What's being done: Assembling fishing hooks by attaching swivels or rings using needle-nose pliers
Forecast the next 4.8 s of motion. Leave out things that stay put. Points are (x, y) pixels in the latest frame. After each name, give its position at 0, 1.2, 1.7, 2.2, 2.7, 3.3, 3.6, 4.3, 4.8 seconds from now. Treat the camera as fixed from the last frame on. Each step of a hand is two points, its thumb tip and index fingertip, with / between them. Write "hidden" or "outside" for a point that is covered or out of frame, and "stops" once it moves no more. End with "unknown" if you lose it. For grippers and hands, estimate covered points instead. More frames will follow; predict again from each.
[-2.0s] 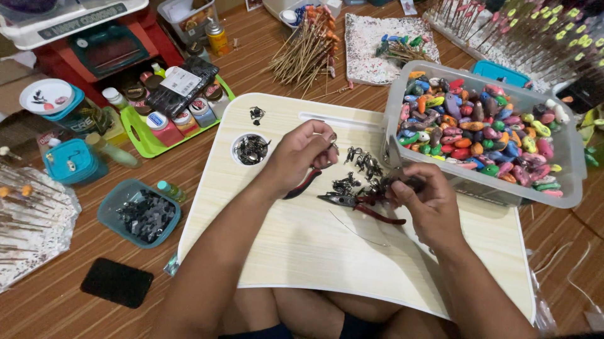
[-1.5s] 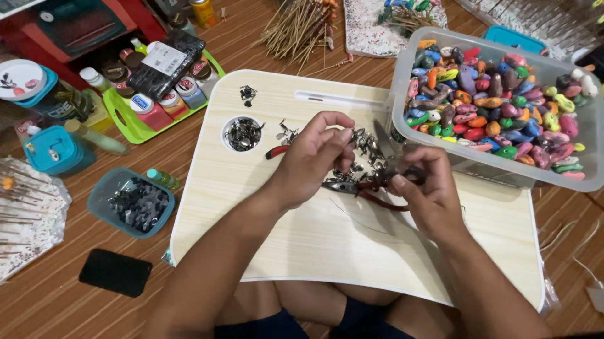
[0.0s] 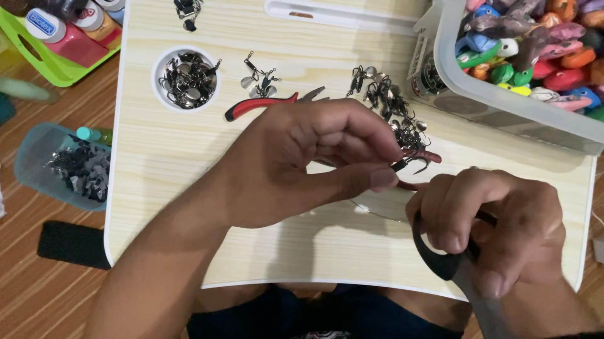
black-handled scissors: (465, 275) (325, 81) (309, 66) stops
red-handled needle-nose pliers: (412, 172) (412, 172) (360, 188) (372, 173) (470, 189) (462, 183) (433, 192) (466, 199) (478, 206)
small red-and-black pliers: (288, 102) (288, 102) (288, 102) (288, 102) (288, 102) (288, 102) (288, 102) (288, 102) (307, 120)
dark fishing hook with swivel: (411, 163) hidden hidden hidden hidden (350, 113) (371, 123) (389, 138) (395, 131)
left hand: (382, 188)/(391, 157) (275, 89)/(290, 78) (292, 96)/(297, 71) (303, 105)/(311, 83) (300, 93)/(311, 69) (343, 111)/(354, 94) (363, 126)/(369, 103) (296, 150)/(288, 98) (296, 148)/(285, 100)
right hand: (504, 261)/(496, 290) (352, 88)/(331, 66) (383, 184)/(376, 150) (383, 164)/(388, 136) (430, 168)/(428, 151) (408, 147)/(401, 124) (376, 140)/(378, 133) (402, 135)/(402, 138) (410, 135)/(411, 139)

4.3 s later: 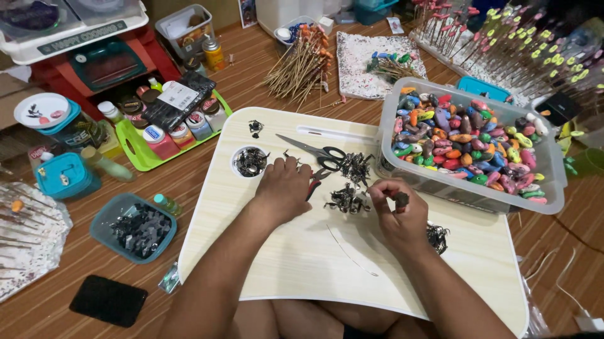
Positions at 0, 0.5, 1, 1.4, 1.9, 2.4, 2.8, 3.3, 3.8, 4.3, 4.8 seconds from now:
red-handled needle-nose pliers: (401, 202) (404, 203) (399, 211) (397, 213) (397, 202) (358, 216) (357, 213) (360, 209) (370, 207) (363, 209) (376, 201)
small red-and-black pliers: (315, 179) (316, 176) (341, 183) (338, 184) (333, 175) (313, 164) (323, 172) (328, 171) (336, 170) (332, 167) (325, 170)
dark fishing hook with swivel: (366, 191) (369, 186) (368, 180) (366, 183) (360, 180) (335, 163) (346, 173) (352, 170) (363, 167) (356, 166) (351, 169)
left hand: (306, 208)/(302, 174) (308, 199)/(301, 171) (330, 193)/(340, 189) (341, 193)/(328, 198) (335, 182)/(321, 182) (316, 168)/(300, 166) (327, 178)/(310, 175) (334, 176)/(316, 183) (346, 177)/(328, 179) (343, 173)/(324, 175) (333, 174)/(315, 180)
right hand: (374, 189)/(374, 192) (378, 188)/(379, 190) (374, 187)/(376, 194) (373, 188)/(376, 194) (368, 191)/(371, 189) (359, 231)/(350, 185) (355, 225)/(355, 182) (360, 219)/(359, 177) (375, 217)/(374, 177) (362, 222)/(367, 175) (374, 213)/(366, 181)

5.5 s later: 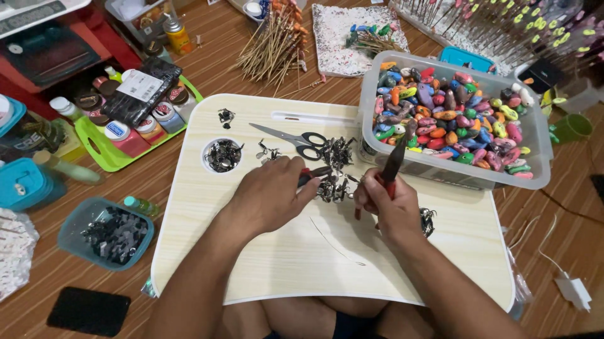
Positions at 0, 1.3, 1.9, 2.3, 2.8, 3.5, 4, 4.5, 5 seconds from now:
red-handled needle-nose pliers: (389, 174) (393, 177) (383, 190) (381, 194) (379, 196) (372, 197) (389, 180) (376, 195) (380, 191)
small red-and-black pliers: (311, 174) (257, 180) stops
dark fishing hook with swivel: (353, 179) (338, 167) (340, 174) (336, 177) (333, 181) (332, 183) (344, 181) (346, 186) (343, 181)
left hand: (314, 181)/(299, 181) (335, 180)/(346, 156) (338, 183)/(352, 166) (335, 185)/(351, 170) (333, 191)/(352, 177) (330, 195)/(344, 183) (335, 190)/(339, 179) (340, 182)/(347, 173) (332, 176)/(341, 165)
right hand: (370, 180)/(365, 183) (389, 190)/(381, 161) (386, 200)/(367, 176) (382, 202)/(365, 184) (380, 205)/(363, 184) (370, 205)/(360, 196) (370, 195)/(366, 175) (351, 196)/(351, 190) (358, 195)/(358, 185)

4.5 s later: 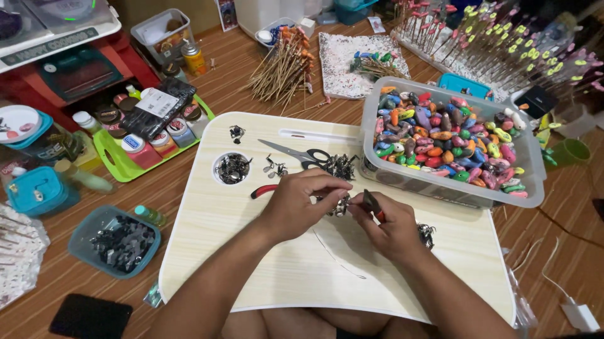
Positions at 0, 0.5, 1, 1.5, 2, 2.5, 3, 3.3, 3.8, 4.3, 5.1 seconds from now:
dark fishing hook with swivel: (347, 199) (344, 194) (335, 184) (336, 188) (340, 204) (340, 206) (340, 206) (343, 206) (345, 209) (341, 194) (341, 179)
left hand: (341, 194)/(348, 186) (334, 188)/(343, 179) (328, 186)/(333, 177) (329, 192)/(331, 179) (334, 202)/(337, 193) (334, 205)/(338, 197) (343, 218)/(347, 193) (343, 219)/(348, 192) (344, 224)/(348, 195) (335, 194)/(336, 184) (335, 185)/(337, 169)
right hand: (352, 209)/(352, 203) (359, 208)/(358, 199) (367, 207)/(360, 197) (381, 219)/(373, 200) (378, 225)/(368, 212) (377, 229)/(372, 220) (383, 223)/(376, 211) (385, 223)/(374, 208) (382, 226)/(379, 215) (380, 221)/(369, 205) (365, 220)/(359, 205)

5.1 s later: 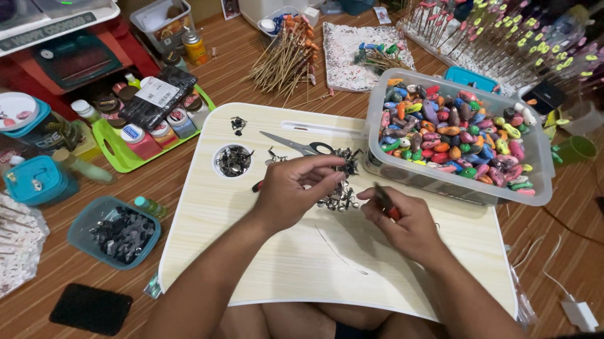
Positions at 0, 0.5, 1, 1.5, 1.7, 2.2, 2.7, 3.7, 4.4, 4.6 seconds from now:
red-handled needle-nose pliers: (388, 205) (412, 189) (410, 186) (408, 186) (399, 188) (393, 195) (389, 200) (380, 200) (386, 192) (386, 191)
dark fishing hook with swivel: (345, 172) (369, 202) (372, 205) (372, 206) (366, 206) (349, 181) (349, 184) (344, 180) hidden hidden
left hand: (340, 178)/(341, 162) (362, 209)/(364, 197) (361, 209)/(366, 201) (361, 208)/(365, 204) (358, 215)/(359, 202) (346, 191)/(357, 173) (349, 193)/(361, 178) (338, 189)/(351, 179) (234, 161)/(243, 154) (230, 163)/(231, 148)
right hand: (369, 215)/(363, 199) (378, 192)/(374, 199) (381, 190)/(380, 199) (380, 191)/(377, 201) (377, 192)/(371, 196) (401, 207)/(383, 187) (395, 210)/(380, 197) (377, 212)/(372, 203) (381, 199)/(376, 182) (382, 198)/(377, 182)

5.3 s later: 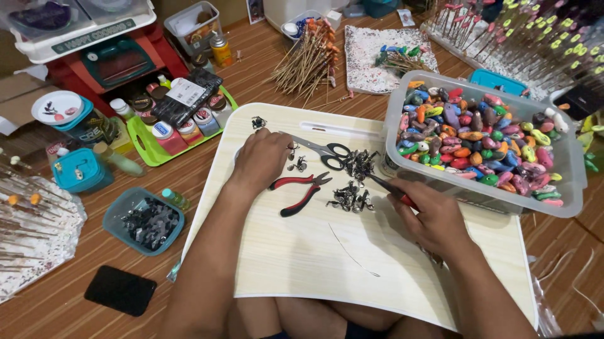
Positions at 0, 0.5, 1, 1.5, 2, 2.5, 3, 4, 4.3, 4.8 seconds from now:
red-handled needle-nose pliers: (399, 194) (415, 189) (401, 186) (407, 187) (404, 187) (407, 186) (403, 189) (355, 203) stops
small red-and-black pliers: (312, 184) (312, 184) (312, 184) (319, 182) (328, 166) (358, 185) (345, 176) (302, 155) (310, 159) (314, 162)
dark fishing hook with swivel: hidden hidden (371, 185) (383, 175) (381, 173) (381, 173) (375, 173) (337, 156) (346, 157) (349, 158)
left hand: (287, 154)/(288, 150) (340, 159)/(344, 159) (364, 185)/(366, 182) (315, 210)/(305, 167) (325, 176)/(327, 169) (349, 188)/(356, 185) (342, 185)/(338, 185) (311, 162)/(304, 156) (319, 168)/(311, 163) (330, 165)/(313, 172)
right hand: (394, 201)/(388, 183) (394, 194)/(393, 183) (377, 193)/(378, 188) (388, 176)/(388, 178) (388, 179)/(389, 179) (387, 177)/(391, 180) (381, 179)/(383, 185) (354, 217)/(351, 173) (354, 214)/(356, 169) (359, 212)/(361, 167)

